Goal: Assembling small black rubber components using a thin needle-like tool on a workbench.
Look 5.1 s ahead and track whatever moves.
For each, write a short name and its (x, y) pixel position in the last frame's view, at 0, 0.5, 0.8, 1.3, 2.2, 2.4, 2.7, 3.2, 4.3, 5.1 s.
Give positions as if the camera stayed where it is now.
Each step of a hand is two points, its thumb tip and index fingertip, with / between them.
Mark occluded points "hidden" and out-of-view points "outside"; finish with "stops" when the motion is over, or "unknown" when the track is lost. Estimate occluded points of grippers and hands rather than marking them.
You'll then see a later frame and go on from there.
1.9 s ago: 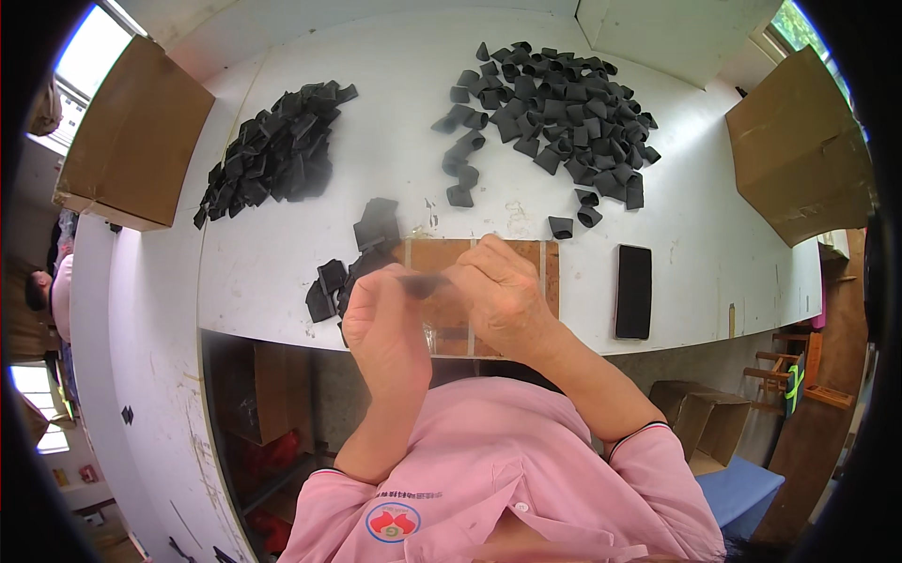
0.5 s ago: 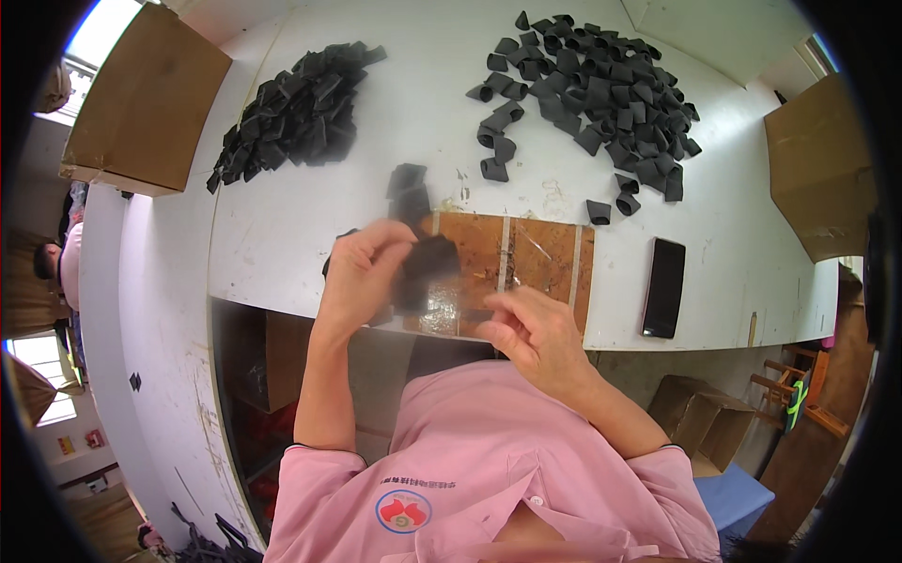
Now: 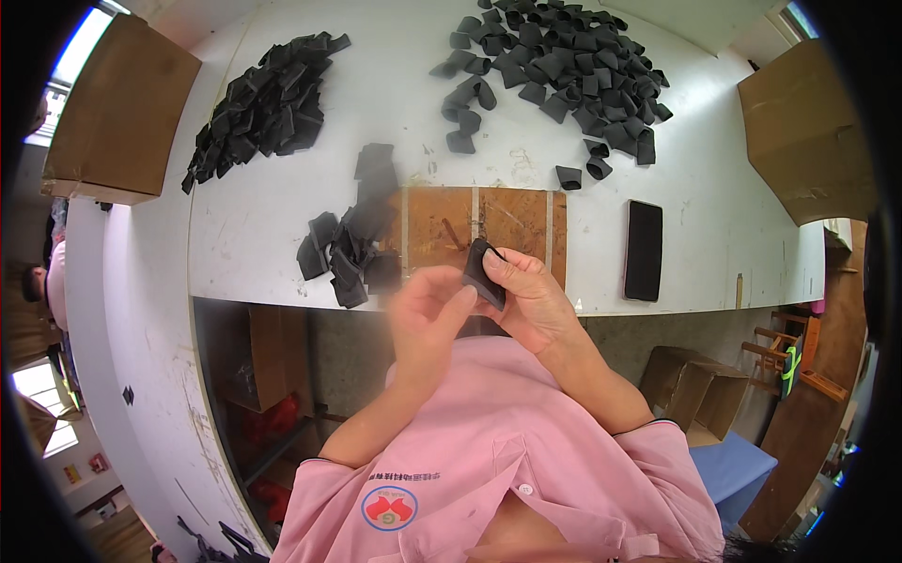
black rubber sleeve: (483, 273) (466, 271) (465, 272) (459, 279) (452, 244) (413, 228) (433, 240) (444, 234) hidden (543, 135)
black rubber sleeve: hidden hidden hidden hidden hidden hidden hidden hidden (375, 167) (458, 261)
left hand: (465, 291)/(462, 275) (457, 276)/(454, 275) (461, 279)/(457, 277) (447, 278)/(441, 261) (440, 231)/(437, 222) (377, 221)/(390, 223) (394, 238)/(401, 234) (427, 241)/(422, 228) (392, 183)/(385, 181) (437, 271)/(435, 263)
right hand: (492, 250)/(476, 263) (479, 265)/(489, 249) (475, 282)/(481, 271) (475, 271)/(473, 275) (442, 267)/(462, 216) (451, 246)/(459, 221) (474, 249)/(475, 232) (453, 245)/(457, 230) (514, 202)/(504, 207) (474, 289)/(490, 292)

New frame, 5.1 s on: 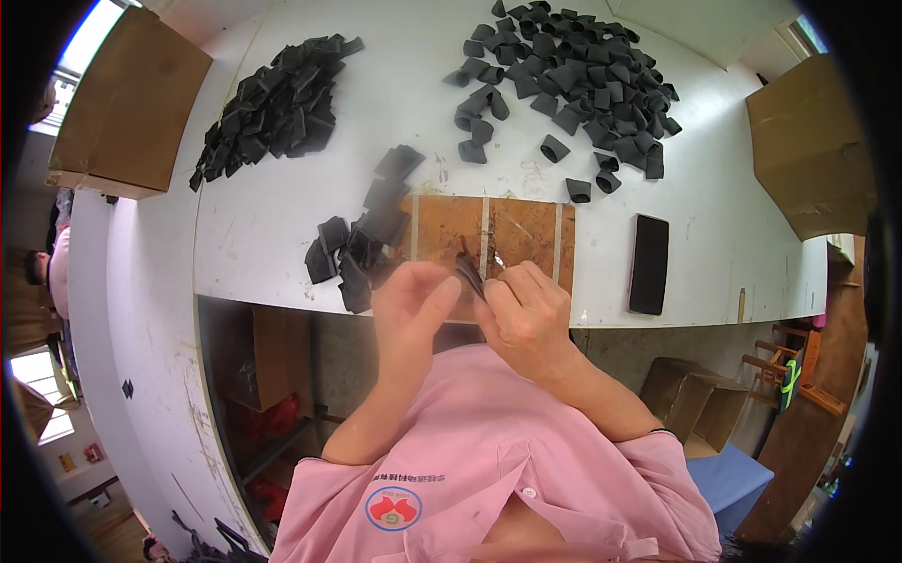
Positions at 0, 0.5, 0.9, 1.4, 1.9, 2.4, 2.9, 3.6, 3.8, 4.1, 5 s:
black rubber sleeve: (469, 273) (470, 275) (476, 281) (492, 289) (461, 271) (445, 250) (453, 243) (473, 214) (451, 246) (446, 247) (438, 246)
left hand: (448, 282)/(446, 274) (471, 295)/(468, 292) (462, 283)/(453, 263) (433, 271)/(435, 266) (422, 249)/(427, 242) (414, 229)/(428, 211) (424, 236)/(438, 212) (446, 240)/(448, 213) (418, 239)/(427, 233) (408, 245)/(413, 238) (420, 249)/(414, 235)
right hand: (484, 300)/(499, 305) (476, 307)/(491, 291) (489, 271)/(495, 268) (508, 266)/(510, 294) (486, 240)/(484, 271) (469, 216)/(472, 252) (467, 210)/(472, 248) (471, 220)/(483, 226) (458, 255)/(477, 228) (470, 251)/(472, 235) (463, 259)/(475, 248)

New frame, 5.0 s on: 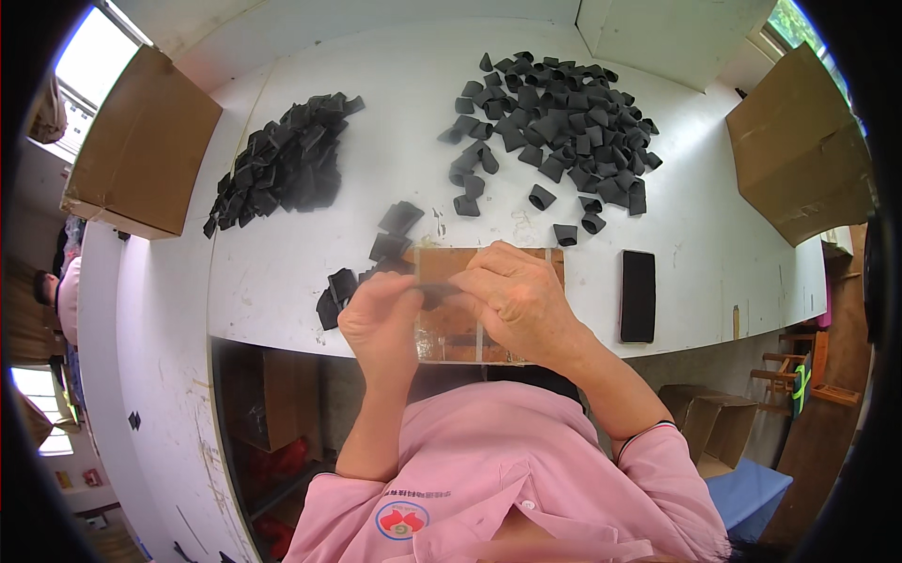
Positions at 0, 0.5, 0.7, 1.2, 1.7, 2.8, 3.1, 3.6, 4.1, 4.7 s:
black rubber sleeve: (437, 293) (444, 292) (453, 286) (460, 293) (454, 289) hidden hidden hidden hidden hidden
black rubber sleeve: hidden hidden hidden (385, 247) (385, 247) (394, 269) (396, 273) (479, 330) (487, 334) (474, 307)
left hand: (421, 296)/(416, 283) (429, 298)/(431, 283) (432, 287)/(437, 270) (439, 285)/(439, 270) (421, 284)/(424, 273) (399, 220)/(395, 219) (382, 254)/(377, 252) (439, 322)/(444, 310) (470, 329)/(471, 328) (457, 312)/(451, 299)
right hand: (458, 303)/(468, 294) (466, 298)/(467, 283) (465, 302)/(469, 284) (469, 301)/(472, 291) (468, 299)/(469, 287) (509, 302)/(503, 305) (465, 346)/(469, 344) (484, 318)/(480, 330) (492, 320)/(484, 327) (486, 305)/(489, 299)

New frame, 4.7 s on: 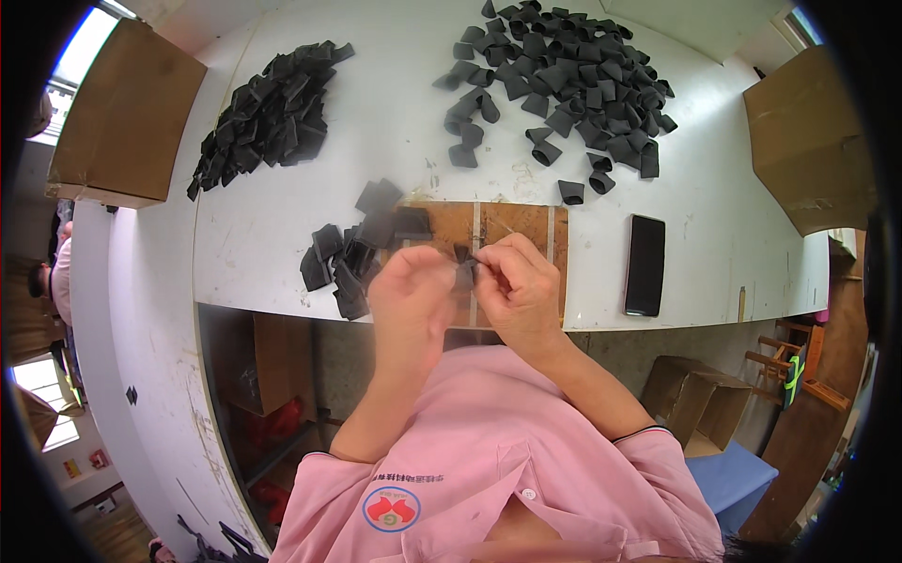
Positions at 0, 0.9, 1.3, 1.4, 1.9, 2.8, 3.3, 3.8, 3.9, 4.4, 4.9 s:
black rubber sleeve: (464, 272) (444, 258) (442, 250) (445, 254) (450, 256) (429, 263) (433, 259) (460, 252) (454, 256) (448, 254) (483, 226)
left hand: (445, 277)/(438, 262) (417, 255)/(412, 226) (431, 256)/(426, 235) (435, 253)/(431, 232) (442, 260)/(433, 241) (396, 259)/(404, 246) (418, 265)/(413, 254) (431, 251)/(439, 234) (429, 252)/(433, 239) (435, 253)/(428, 232) (401, 275)/(394, 235)
right hand: (478, 269)/(482, 263) (450, 236)/(458, 253) (439, 232)/(443, 249) (442, 235)/(447, 249) (450, 267)/(459, 250) (456, 263)/(462, 247) (456, 266)/(460, 253) (457, 274)/(460, 245) (455, 271)/(457, 248) (450, 269)/(471, 260) (485, 256)/(494, 276)

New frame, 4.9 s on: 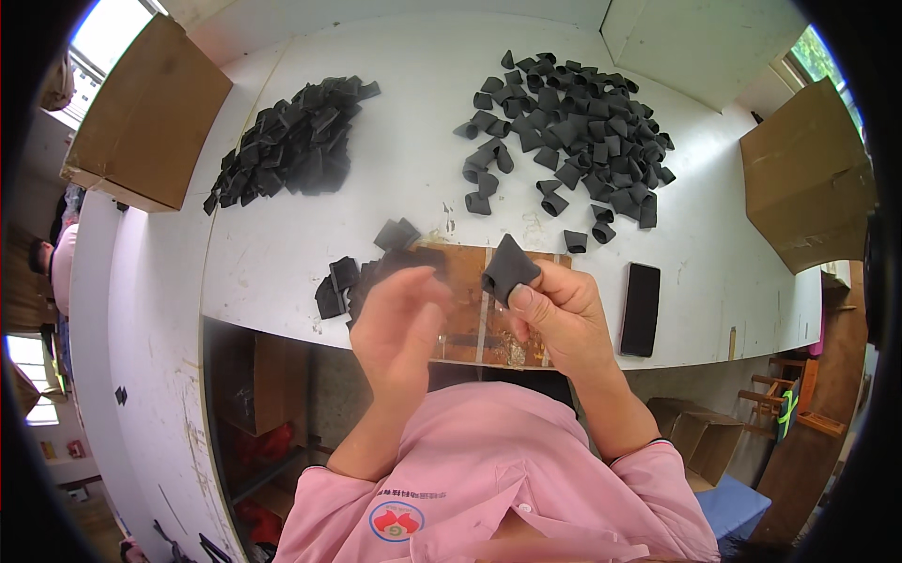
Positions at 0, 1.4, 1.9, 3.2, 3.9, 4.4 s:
black rubber sleeve: (509, 270) (521, 162) stops
black rubber sleeve: (390, 236) (390, 236) (401, 263) (492, 334) (464, 307) (459, 296)
left hand: (432, 308)/(428, 273) (387, 244)/(373, 231) (387, 265)/(384, 261) (479, 341)/(474, 317) (441, 301)/(449, 280) (433, 290)/(434, 283)
right hand: (507, 297)/(513, 314) (579, 196)/(573, 186) (492, 343)/(500, 330) (501, 330)/(500, 321) (477, 278)/(480, 304) (464, 319)/(479, 287)

